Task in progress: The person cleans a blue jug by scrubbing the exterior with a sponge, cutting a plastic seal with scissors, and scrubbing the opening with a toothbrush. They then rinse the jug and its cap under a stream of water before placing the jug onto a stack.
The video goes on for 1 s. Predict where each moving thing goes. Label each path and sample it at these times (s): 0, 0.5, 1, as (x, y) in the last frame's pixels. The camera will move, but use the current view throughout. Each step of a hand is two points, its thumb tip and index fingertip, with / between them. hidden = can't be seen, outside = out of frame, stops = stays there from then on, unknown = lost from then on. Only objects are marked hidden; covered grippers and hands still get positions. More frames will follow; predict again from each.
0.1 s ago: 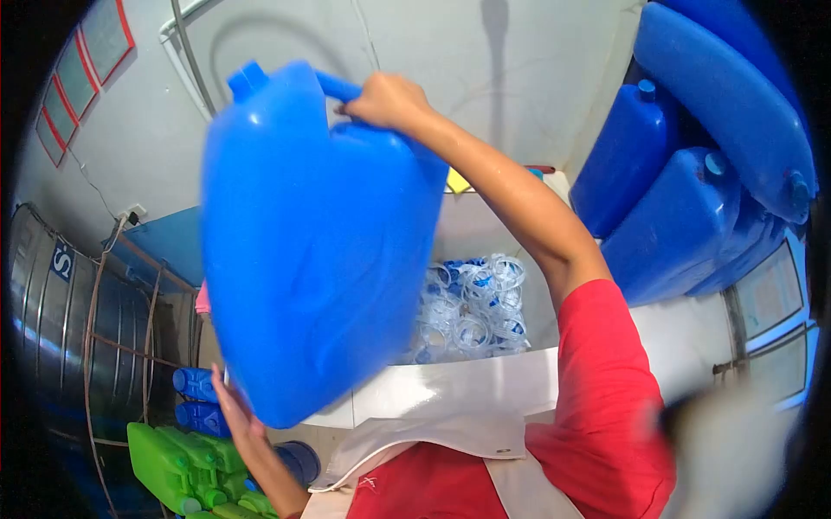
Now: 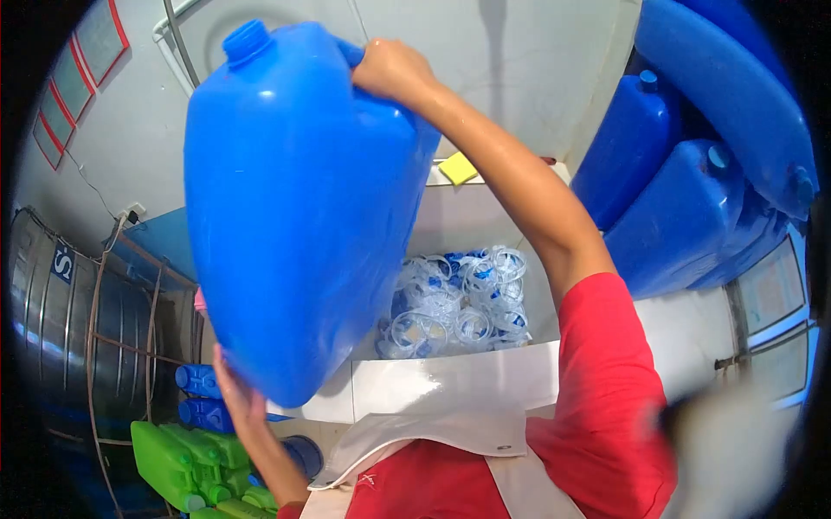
large blue plastic jug: (301, 208) (304, 205) (427, 229)
pink sponge: (200, 301) (200, 301) (227, 263)
left hand: (220, 350)/(243, 334) (233, 350)/(254, 334) (243, 268)/(262, 227)
right hand: (347, 87)/(370, 79) (339, 79)/(360, 73) (505, 186)/(503, 178)

